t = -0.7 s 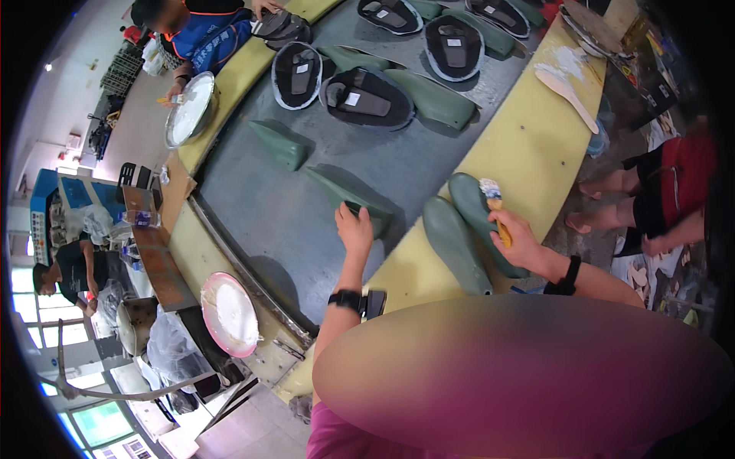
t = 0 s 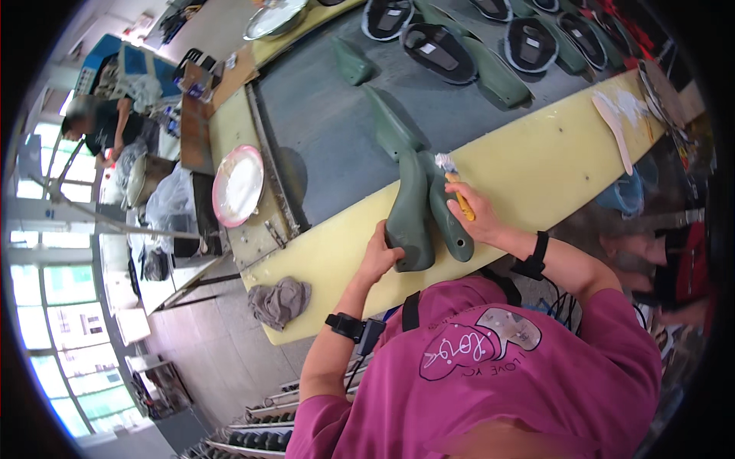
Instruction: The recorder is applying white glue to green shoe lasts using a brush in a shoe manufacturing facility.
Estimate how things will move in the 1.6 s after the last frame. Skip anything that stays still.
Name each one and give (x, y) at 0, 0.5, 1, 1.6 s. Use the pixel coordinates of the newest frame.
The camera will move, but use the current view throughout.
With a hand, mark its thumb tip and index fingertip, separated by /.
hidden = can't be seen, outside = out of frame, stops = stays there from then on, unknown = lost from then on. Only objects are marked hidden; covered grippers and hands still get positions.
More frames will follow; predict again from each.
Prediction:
yellow-handled glue brush: (456, 188) (443, 160) (437, 158) (474, 168)
green shoe last: (410, 215) (394, 229) (368, 228) (311, 171)
left hand: (411, 246)/(392, 217) (404, 228)/(392, 201) (379, 237)/(367, 204) (316, 168)/(290, 161)
right hand: (451, 201)/(452, 186) (443, 156)/(437, 160) (438, 151)/(437, 157) (475, 188)/(470, 174)

